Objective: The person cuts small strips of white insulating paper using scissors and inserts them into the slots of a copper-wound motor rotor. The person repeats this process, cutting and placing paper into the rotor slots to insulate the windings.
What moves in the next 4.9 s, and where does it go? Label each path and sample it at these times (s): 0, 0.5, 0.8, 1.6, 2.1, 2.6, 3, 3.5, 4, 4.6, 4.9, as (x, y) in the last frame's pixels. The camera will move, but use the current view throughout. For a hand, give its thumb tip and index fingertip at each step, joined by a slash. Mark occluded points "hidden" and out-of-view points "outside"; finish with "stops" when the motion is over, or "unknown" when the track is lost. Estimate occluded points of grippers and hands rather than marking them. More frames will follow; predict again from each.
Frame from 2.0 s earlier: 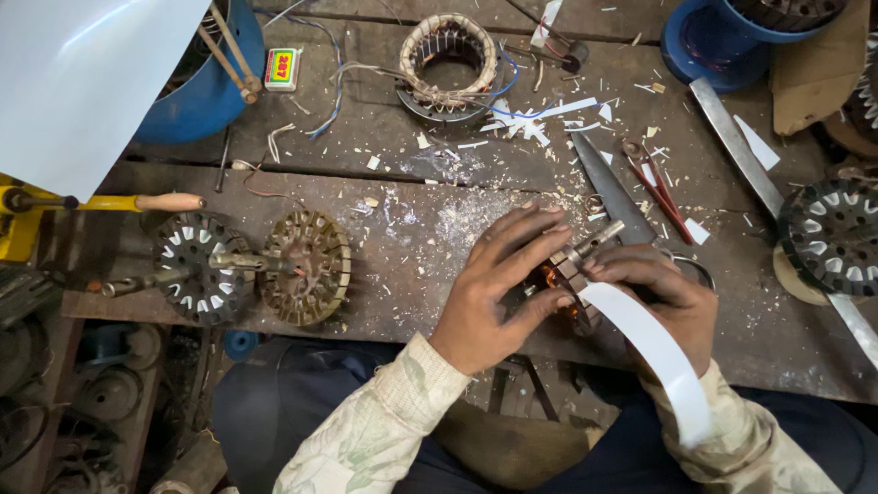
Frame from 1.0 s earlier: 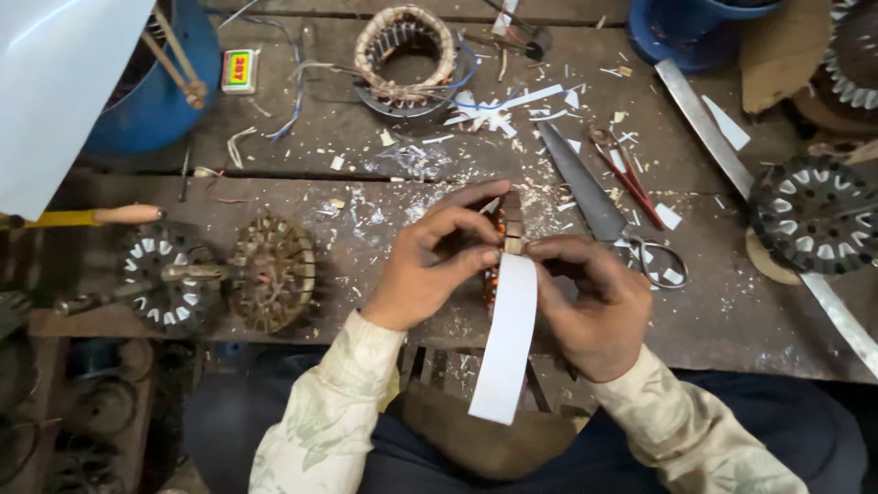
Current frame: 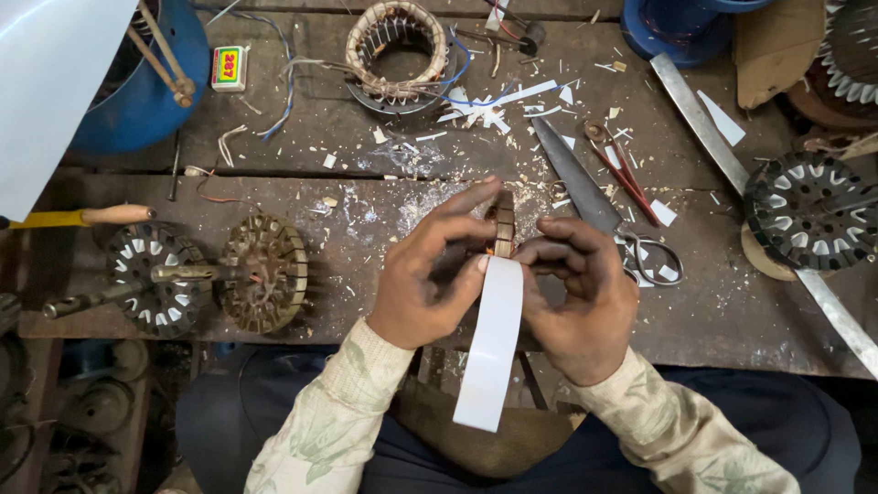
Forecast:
copper-wound motor rotor: (502, 231) (526, 257) (471, 233) (426, 247) stops
large metal scissors: (601, 213) (601, 213) (601, 213) (601, 213) (601, 213) (608, 231) (691, 279) (587, 332) (570, 320) (572, 324) (587, 309)
long white insulating paper strip: (491, 340) (707, 153) (705, 165) (670, 280) (549, 332) (547, 212) (538, 127) (552, 141) (533, 133) (548, 136) (570, 171)
left hand: (487, 262)/(489, 231) (498, 269)/(488, 236) (445, 220)/(415, 216) (540, 338)/(552, 291) (549, 350)/(528, 280) (533, 299)/(538, 252) (533, 254)/(527, 183) (547, 260)/(543, 188) (534, 250)/(530, 178) (543, 258)/(543, 183) (560, 286)/(565, 210)
right hand: (514, 277)/(550, 223) (622, 241)/(648, 210) (623, 244)/(652, 220) (565, 306)/(590, 279) (555, 324)/(600, 282) (619, 267)/(638, 220) (722, 309)/(663, 318) (568, 405)/(557, 321) (557, 395)/(552, 317) (546, 381)/(549, 315) (563, 376)/(568, 318)

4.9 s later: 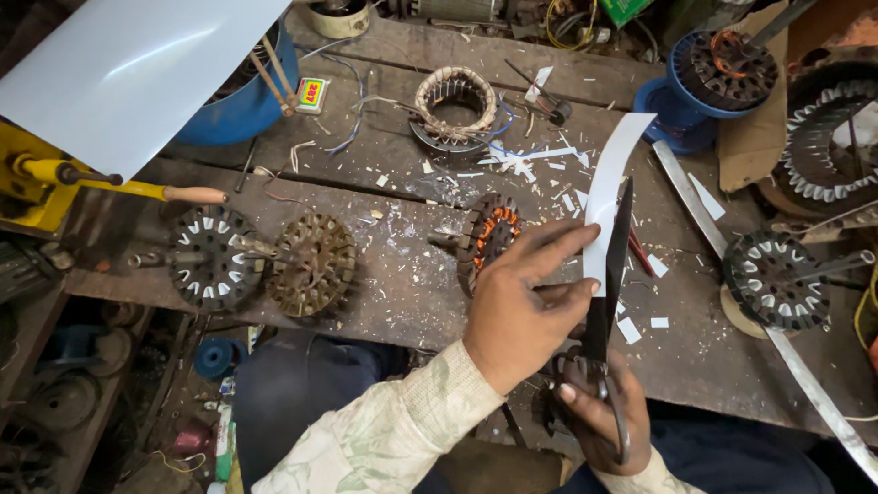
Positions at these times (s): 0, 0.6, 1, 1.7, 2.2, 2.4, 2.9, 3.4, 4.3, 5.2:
large metal scissors: (601, 322) (590, 331) (604, 330) (618, 318) (617, 320) (628, 306) (626, 309) (602, 318) (587, 322) (586, 328)
long white insulating paper strip: (604, 196) (592, 211) (596, 243) (606, 272) (608, 274) (613, 294) (610, 294) (567, 234) (518, 255) (510, 260)
left hand: (588, 288)/(598, 225) (580, 243)/(588, 190) (590, 274)/(595, 212) (598, 299)/(608, 241) (600, 304)/(613, 245) (605, 319)/(620, 265) (601, 323)/(614, 268) (529, 271)/(562, 244) (487, 275)/(532, 248) (484, 274)/(525, 253)
right hand: (569, 396)/(574, 347) (549, 399)/(557, 342) (561, 402)/(566, 347) (569, 395)/(574, 350) (566, 389)/(570, 373) (580, 389)/(582, 353) (574, 382)/(578, 346) (584, 399)/(569, 329) (584, 406)/(567, 338) (577, 404)/(566, 349)

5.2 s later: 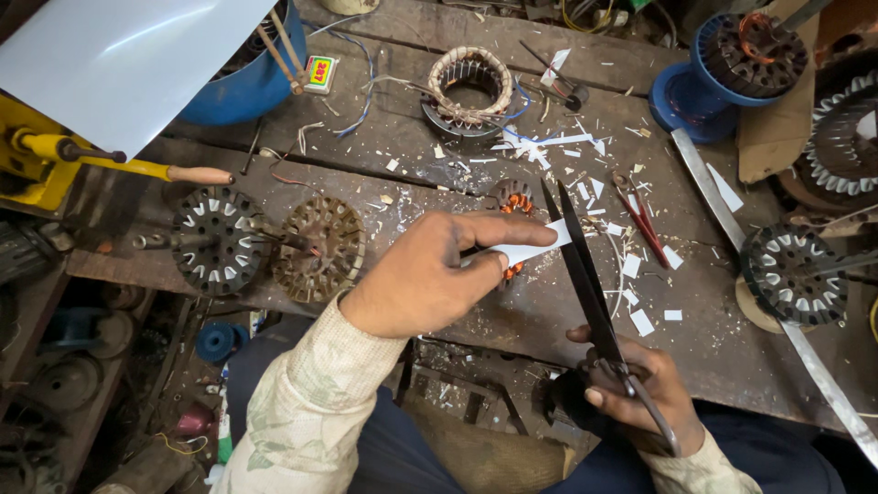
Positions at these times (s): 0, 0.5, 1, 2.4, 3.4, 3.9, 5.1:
large metal scissors: (598, 318) (599, 317) (642, 296) (575, 348) (574, 347) (571, 349) (584, 232)
long white insulating paper strip: (530, 248) (538, 248) (560, 295) (672, 261) (675, 251) (672, 259) (575, 257)
left hand: (502, 262)/(545, 241) (508, 265)/(550, 237) (526, 234)/(536, 173) (561, 257)/(559, 244) (557, 260)/(557, 248) (559, 262)/(557, 249) (474, 232)/(474, 219)
right hand: (588, 395)/(576, 339) (589, 391)/(578, 351) (609, 368)/(603, 305) (543, 422)/(542, 359) (539, 418)/(541, 353) (540, 421)/(543, 356) (590, 282)/(609, 253)

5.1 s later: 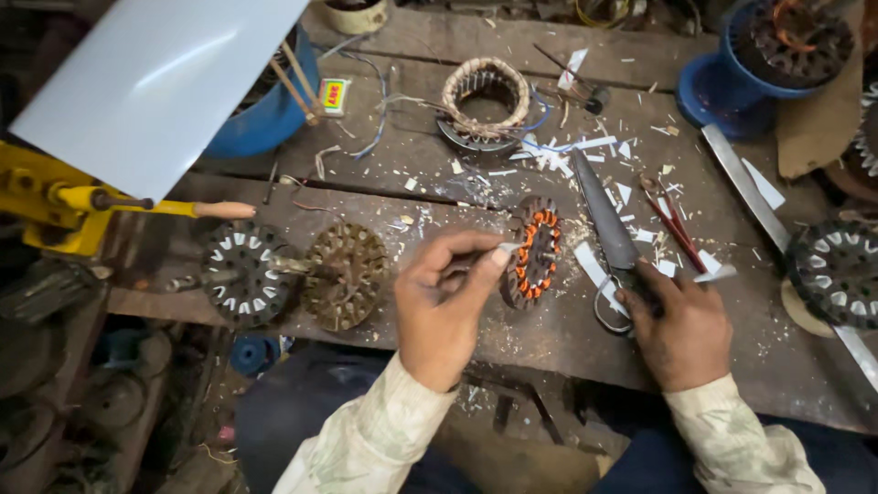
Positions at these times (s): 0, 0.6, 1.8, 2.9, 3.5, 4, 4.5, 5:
copper-wound motor rotor: (531, 252) (531, 252) (531, 252) (531, 252) (531, 252) (549, 278) (579, 327) (583, 326)
small white paper piece: (509, 248) (601, 352) (594, 355) (598, 354) (611, 351) (609, 327) (596, 353) (590, 349)
left hand: (498, 258)/(497, 244) (589, 360)/(589, 350) (585, 350)/(589, 341) (584, 347)/(582, 345) (582, 334)/(569, 299) (530, 298)/(533, 255) (556, 353)/(582, 305) (551, 356)/(583, 313)
right hand: (623, 294)/(643, 263) (622, 372)/(619, 347) (602, 383)/(609, 356) (607, 369)/(615, 346) (625, 359)/(628, 344) (622, 340)/(632, 331) (595, 376)/(613, 363) (597, 372)/(602, 350)

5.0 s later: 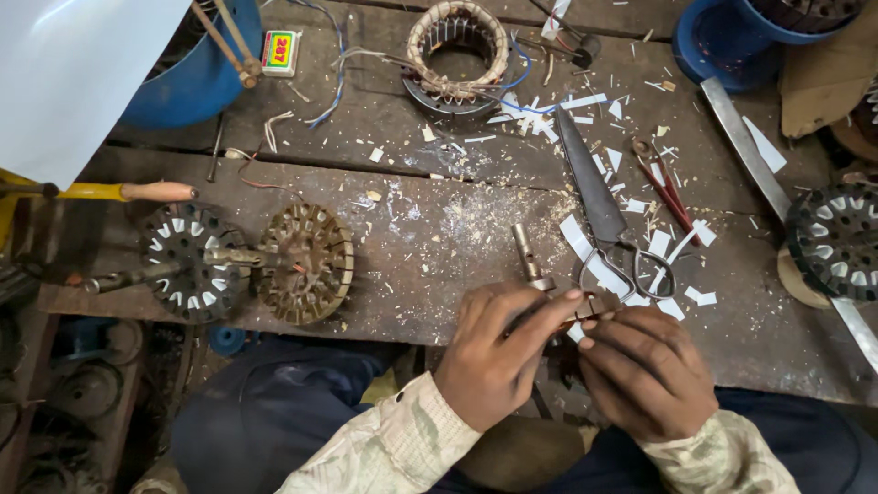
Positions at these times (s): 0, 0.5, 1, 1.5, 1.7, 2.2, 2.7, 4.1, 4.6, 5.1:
copper-wound motor rotor: (569, 310) (577, 314) (585, 314) (586, 313) (573, 299) (567, 303) (576, 314) (565, 331) (574, 324) (577, 327)
small white paper piece: (576, 331) (591, 330) (593, 329) (575, 316) (568, 311) (565, 316) (571, 325) hidden hidden hidden
left hand: (534, 339)/(570, 296) (554, 342)/(568, 329) (570, 347)/(571, 330) (568, 346)/(568, 341) (552, 327)/(541, 302) (558, 325)/(540, 286) (559, 330)/(550, 305) (550, 365)/(558, 320) (554, 379)/(558, 315) (584, 407)/(568, 316)
right hand: (583, 354)/(590, 334) (599, 351)/(610, 334) (605, 348)/(608, 331) (611, 345)/(598, 324) (603, 339)/(620, 317) (575, 329)/(602, 285) (578, 335)/(607, 305) (573, 355)/(616, 314) (578, 372)/(580, 347) (593, 376)/(607, 356)

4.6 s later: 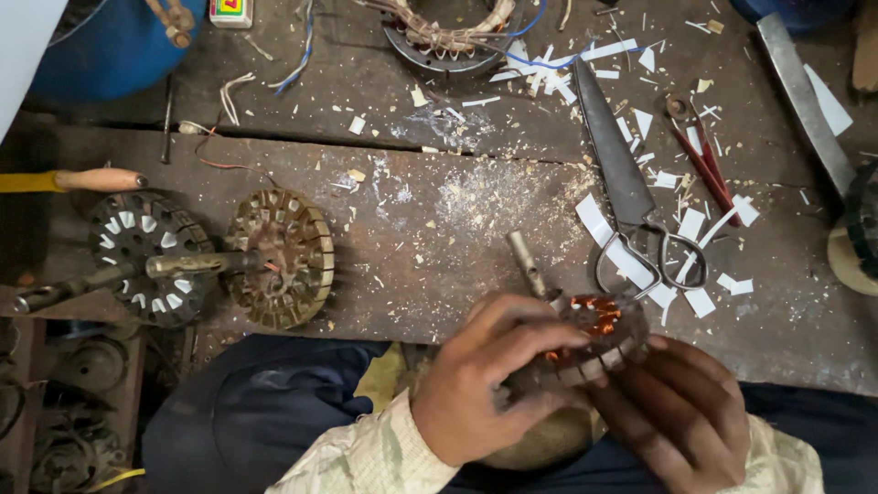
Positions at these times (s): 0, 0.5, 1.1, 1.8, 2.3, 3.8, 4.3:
copper-wound motor rotor: (590, 343) (589, 342) (582, 336) (575, 337) (563, 307) (548, 391) (548, 391)
large metal scissors: (628, 196) (628, 196) (628, 196) (628, 196) (628, 196) (635, 207) (634, 366)
small white paper piece: hidden hidden hidden hidden (640, 328) (497, 319) (518, 297)
left hand: (565, 405)/(572, 337) (599, 438)/(583, 340) (589, 417)/(573, 327) (591, 405)/(568, 317) (557, 350)/(546, 271) (479, 322)/(482, 307) (497, 315)/(492, 265)
right hand: (592, 393)/(596, 370) (609, 396)/(627, 380) (588, 366)/(625, 341) (572, 371)/(605, 343) (649, 339)/(672, 319) (648, 274)/(681, 221) (652, 412)/(579, 363)

